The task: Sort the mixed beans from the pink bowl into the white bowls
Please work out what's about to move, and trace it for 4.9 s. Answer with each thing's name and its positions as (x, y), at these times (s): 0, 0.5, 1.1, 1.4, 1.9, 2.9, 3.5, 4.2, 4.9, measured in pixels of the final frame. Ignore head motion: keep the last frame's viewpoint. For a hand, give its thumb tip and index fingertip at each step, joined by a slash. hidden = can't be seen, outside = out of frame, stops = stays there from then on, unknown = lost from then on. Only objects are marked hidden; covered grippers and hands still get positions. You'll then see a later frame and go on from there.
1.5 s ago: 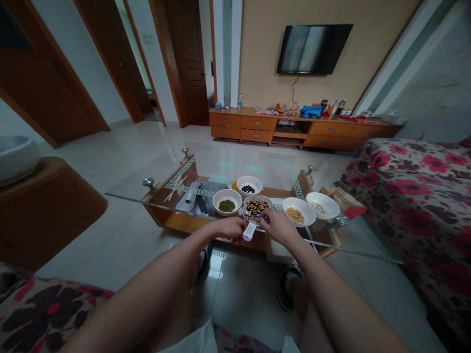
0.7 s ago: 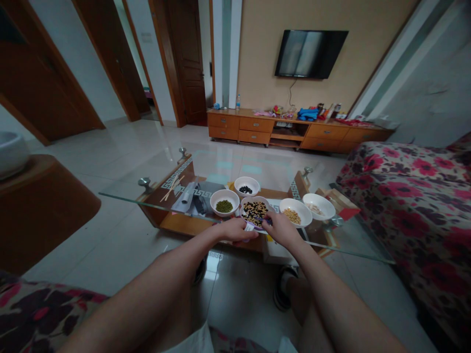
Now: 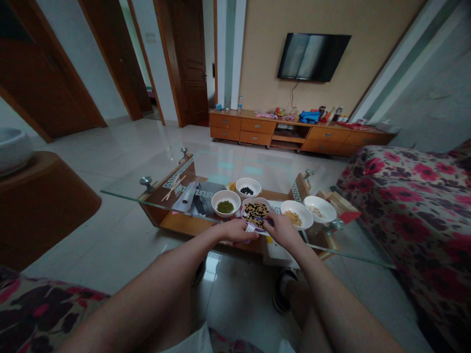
small purple tweezers: (268, 221) (261, 203) (263, 203) (263, 216) (262, 215) (268, 213) (302, 213) (268, 222) (263, 219)
right hand: (265, 221)/(264, 222) (260, 201)/(259, 200) (261, 202)/(261, 201) (260, 216)/(259, 216) (259, 216)/(259, 216) (265, 212)/(264, 211) (299, 213)/(300, 213) (265, 223)/(264, 223) (260, 219)/(260, 219)

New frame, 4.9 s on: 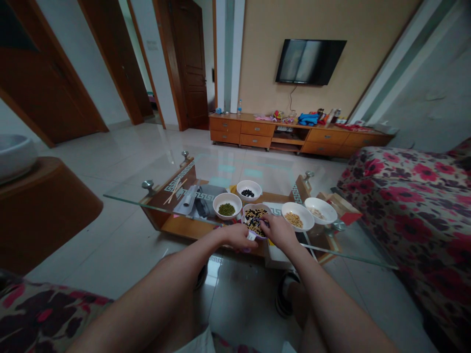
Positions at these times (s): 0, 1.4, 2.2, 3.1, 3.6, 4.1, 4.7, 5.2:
small purple tweezers: (264, 221) (261, 217) (262, 219) (259, 224) (258, 225) (257, 225) (256, 222) (249, 215)
right hand: (261, 221)/(261, 222) (258, 216)/(256, 215) (258, 219)/(258, 218) (256, 225)/(255, 226) (255, 226)/(254, 226) (255, 225)/(254, 226) (255, 224)/(254, 225) (247, 215)/(244, 210)

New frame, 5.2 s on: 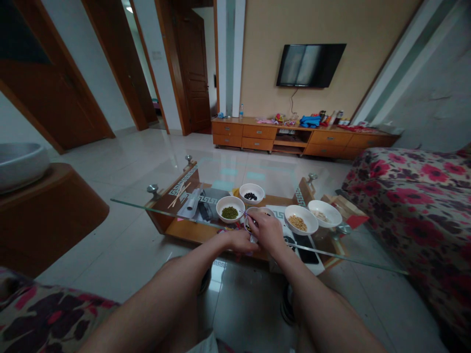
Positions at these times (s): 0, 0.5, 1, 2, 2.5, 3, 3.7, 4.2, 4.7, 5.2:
small purple tweezers: (252, 219) (269, 223) (271, 228) (270, 228) (267, 223) (253, 217) (271, 225) stops
right hand: (250, 218)/(247, 213) (265, 223)/(263, 222) (268, 229)/(269, 232) (268, 229)/(268, 232) (264, 222)/(263, 222) (251, 217)/(248, 213) (268, 224)/(267, 224) stops

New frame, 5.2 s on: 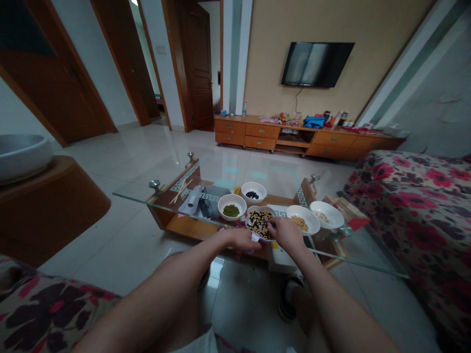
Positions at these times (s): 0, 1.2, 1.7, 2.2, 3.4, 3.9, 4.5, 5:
small purple tweezers: (271, 224) (267, 217) (271, 222) (272, 222) (270, 221) (255, 217) (266, 218) (269, 218)
right hand: (269, 223)/(268, 224) (262, 214)/(260, 211) (269, 222)/(268, 224) (269, 222)/(269, 224) (267, 220)/(266, 221) (253, 217)/(249, 212) (264, 216)/(262, 214) (267, 219)/(266, 221)

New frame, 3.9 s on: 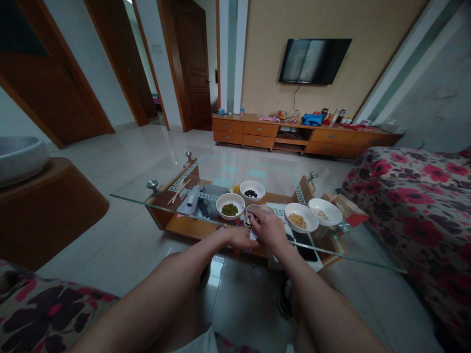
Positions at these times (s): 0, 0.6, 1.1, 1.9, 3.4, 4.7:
small purple tweezers: (254, 216) (265, 216) (268, 216) (268, 219) (266, 219) (264, 217)
right hand: (251, 216)/(248, 211) (262, 215)/(260, 213) (265, 218)/(265, 219) (266, 220)/(266, 223) (264, 219)/(265, 222) (261, 217)/(260, 217)

